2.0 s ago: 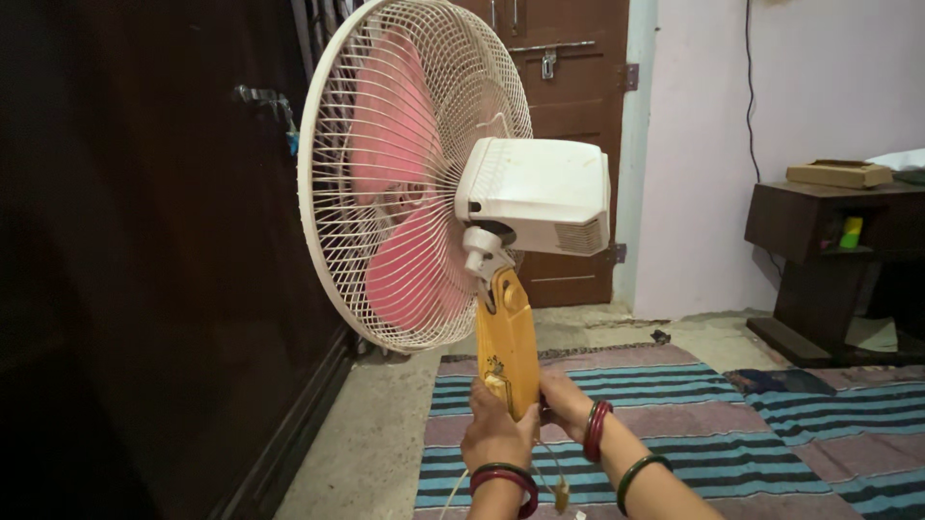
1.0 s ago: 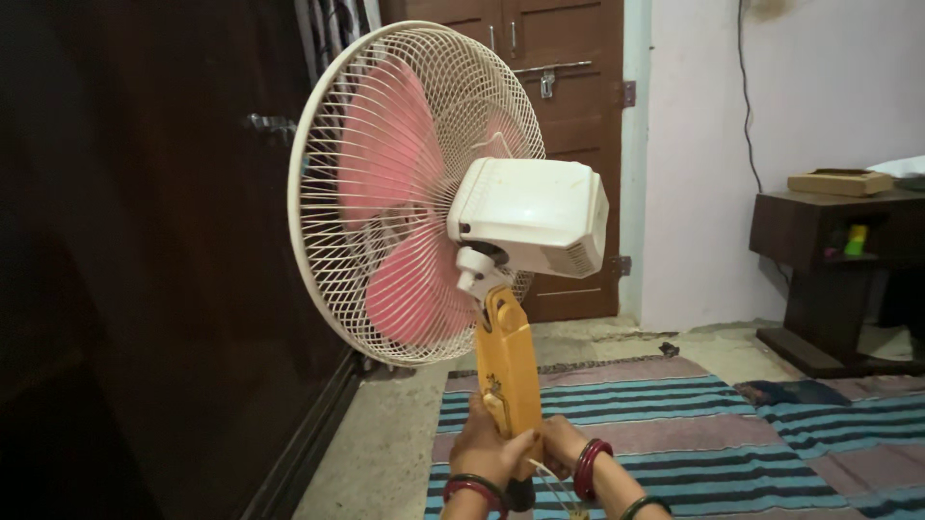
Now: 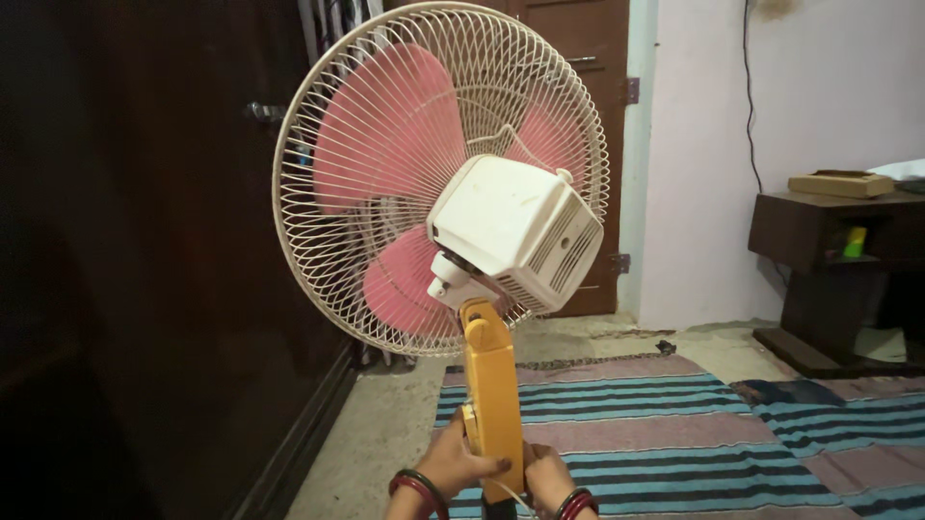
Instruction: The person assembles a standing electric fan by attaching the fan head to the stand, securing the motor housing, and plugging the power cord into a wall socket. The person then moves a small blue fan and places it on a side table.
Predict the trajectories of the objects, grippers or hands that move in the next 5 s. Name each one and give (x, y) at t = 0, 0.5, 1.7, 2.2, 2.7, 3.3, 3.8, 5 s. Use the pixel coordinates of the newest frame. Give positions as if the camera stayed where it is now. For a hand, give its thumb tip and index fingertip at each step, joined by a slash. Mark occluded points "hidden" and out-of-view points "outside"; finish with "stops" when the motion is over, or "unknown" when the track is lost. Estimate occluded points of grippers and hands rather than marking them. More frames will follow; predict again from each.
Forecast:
pedestal fan with pink blades: (460, 224) (458, 212) (452, 217) (442, 215) (435, 221) (445, 219) (447, 214) (447, 210)
left hand: (507, 464)/(491, 413) (511, 432)/(470, 400) (494, 385)/(447, 368) (493, 379)/(444, 360) (486, 378)/(443, 361) (491, 378)/(442, 357) (490, 379)/(445, 356) (437, 295)/(441, 295)
right hand: (523, 440)/(516, 458) (515, 421)/(501, 435) (503, 429)/(506, 419) (430, 325)/(469, 319) (438, 337)/(453, 305) (441, 329)/(479, 318) (444, 320)/(466, 303) (516, 159)/(537, 183)

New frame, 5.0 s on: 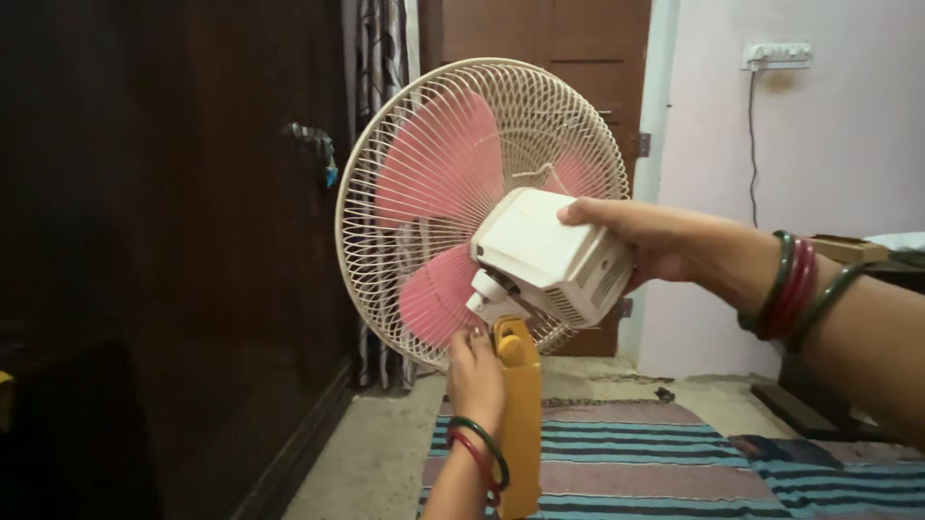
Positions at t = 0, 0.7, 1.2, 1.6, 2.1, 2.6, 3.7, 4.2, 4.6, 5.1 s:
pedestal fan with pink blades: (494, 253) (499, 252) (503, 256) (506, 252) (508, 252) (510, 254) (522, 263) (518, 261) (511, 255) (488, 250)
left hand: (478, 331)/(477, 332) (473, 298)/(496, 315) (477, 307)/(500, 323) (481, 305)/(495, 305) (481, 296)/(505, 281) (481, 290)/(509, 278) (492, 296)/(527, 298) (486, 293)/(514, 296) (483, 294)/(516, 293) (479, 292)/(511, 281)
right hand: (570, 212)/(577, 235) (590, 259)/(569, 221) (603, 270)/(588, 234) (606, 275)/(588, 234) (612, 269)/(591, 233) (623, 273)/(596, 240) (631, 287)/(601, 256) (626, 288)/(601, 257) (616, 270)/(586, 241) (587, 253)/(561, 213)

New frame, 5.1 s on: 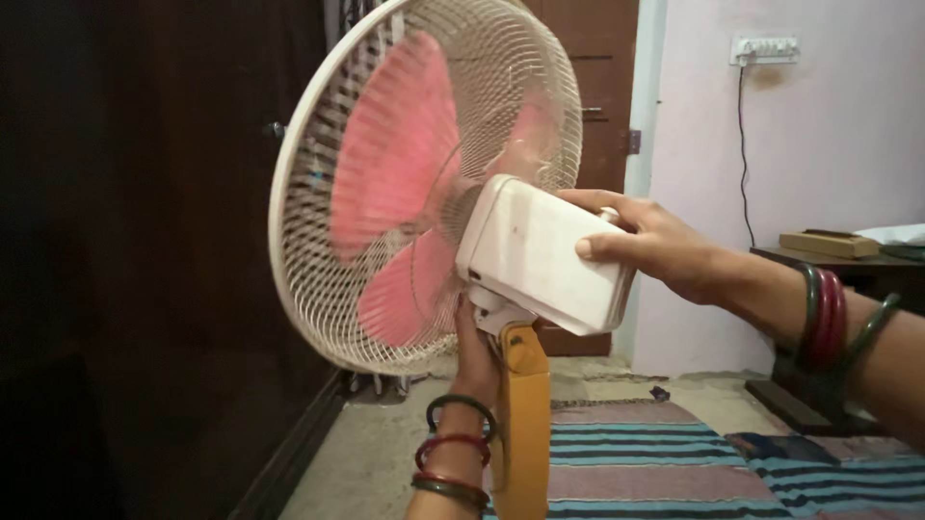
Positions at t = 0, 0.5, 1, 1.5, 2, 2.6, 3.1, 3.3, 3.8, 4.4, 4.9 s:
pedestal fan with pink blades: (471, 243) (439, 239) (428, 247) (414, 252) (402, 257) (406, 261) (401, 277) (403, 275) (406, 274) (403, 269) (438, 270)
left hand: (463, 288)/(499, 274) (440, 296)/(485, 273) (449, 303)/(493, 285) (446, 316)/(492, 301) (447, 321)/(494, 304) (456, 335)/(509, 333) (456, 332)/(498, 317) (458, 329)/(493, 306) (557, 380)/(487, 358) (543, 362)/(492, 329) (564, 380)/(528, 338)
right hand: (582, 249)/(553, 200) (540, 232)/(508, 182) (526, 237)/(494, 189) (514, 230)/(483, 188) (501, 232)/(469, 192) (515, 227)/(474, 193) (502, 229)/(465, 199) (505, 225)/(466, 197) (499, 224)/(469, 198) (488, 223)/(466, 194) (496, 217)/(489, 187)

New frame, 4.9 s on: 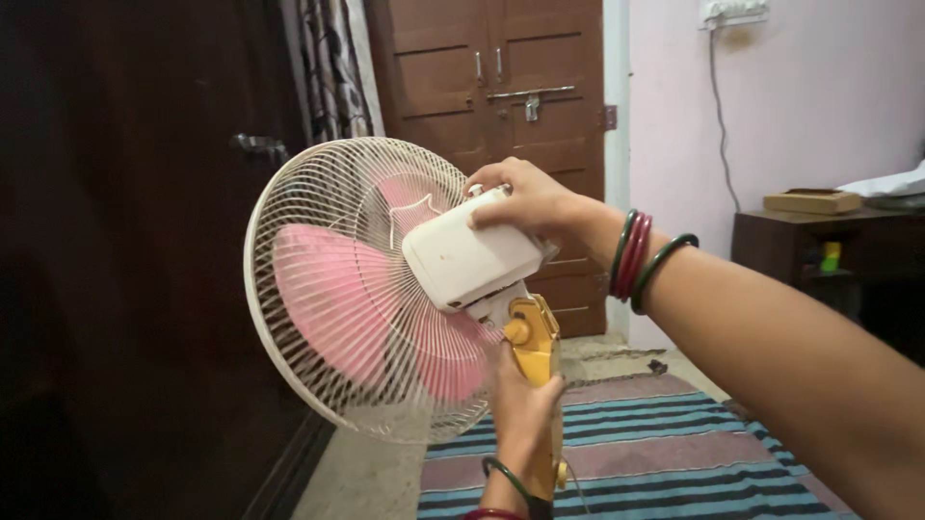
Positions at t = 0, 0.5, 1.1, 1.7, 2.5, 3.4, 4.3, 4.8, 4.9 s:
pedestal fan with pink blades: (428, 277) (443, 271) (446, 262) (468, 244) stops
left hand: (560, 375)/(523, 336) (557, 387)/(527, 332) (559, 387)/(528, 334) (553, 390)/(519, 334) (511, 325)/(502, 339) (515, 321)/(493, 320) (527, 332)/(505, 310) (515, 317)/(501, 323) (518, 316)/(498, 338)
right hand: (480, 222)/(471, 192) (490, 214)/(490, 187) (480, 220)/(491, 181) (517, 245)/(535, 203) (509, 245)/(527, 200) stops

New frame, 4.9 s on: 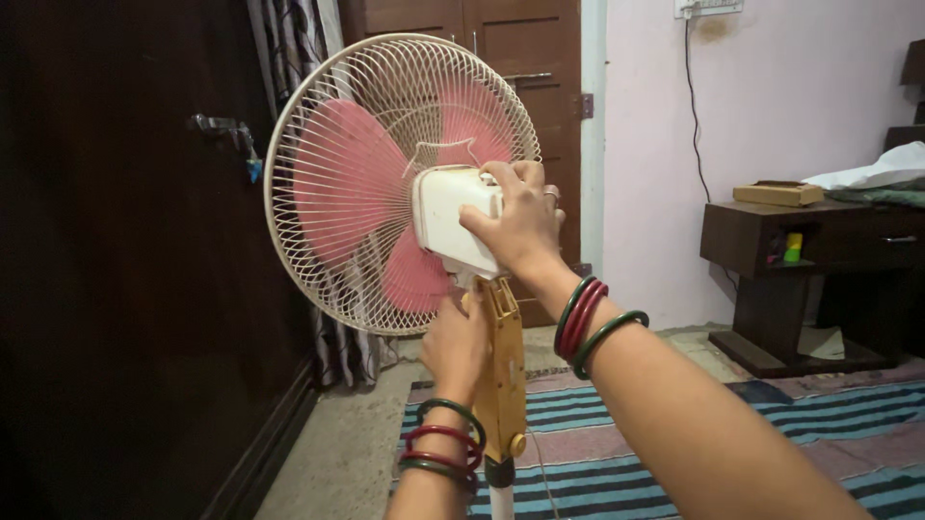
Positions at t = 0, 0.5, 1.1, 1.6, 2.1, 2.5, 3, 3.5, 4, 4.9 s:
right hand: (464, 217)/(484, 173) (465, 217)/(486, 176) (460, 213)/(481, 171) (458, 207)/(480, 164) (456, 209)/(478, 174) (458, 196)/(480, 164) (459, 183)/(479, 158) (460, 182)/(477, 164) (471, 196)/(489, 162) (486, 195)/(497, 159)

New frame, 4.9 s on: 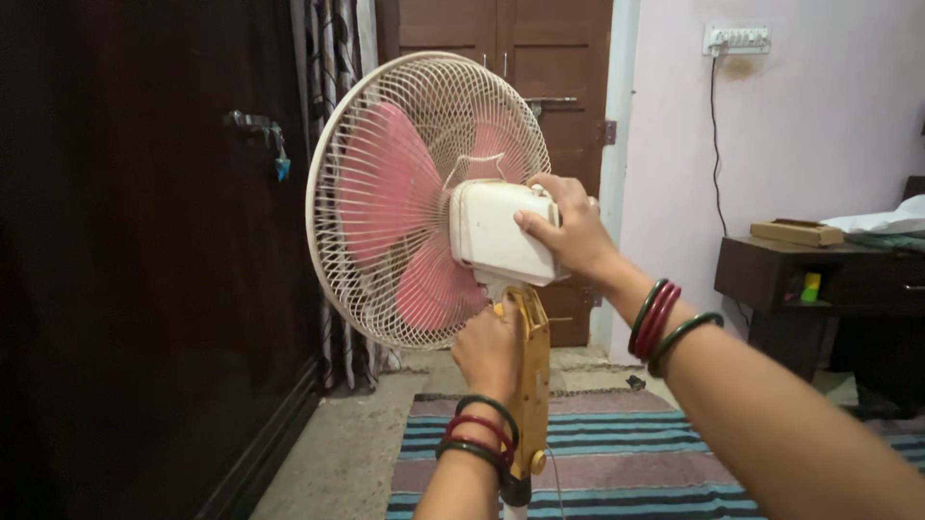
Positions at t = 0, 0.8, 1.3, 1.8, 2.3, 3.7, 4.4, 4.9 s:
pedestal fan with pink blades: (462, 234) (462, 234) (462, 238) (473, 236) (484, 239) (465, 245) (471, 243) (478, 233)
left hand: (509, 296)/(496, 324) (499, 300)/(490, 325) (501, 301)/(488, 328) (544, 198)/(525, 197) (529, 196)/(522, 195) (494, 192)/(498, 189) (483, 194)/(495, 187) (465, 211)/(482, 187)
right hand: (522, 215)/(533, 181) (512, 231)/(539, 182) (511, 233)/(536, 190) (508, 239)/(551, 175) (510, 246)/(545, 192) (511, 236)/(539, 180) (526, 210)/(547, 182) (563, 188)/(591, 170)

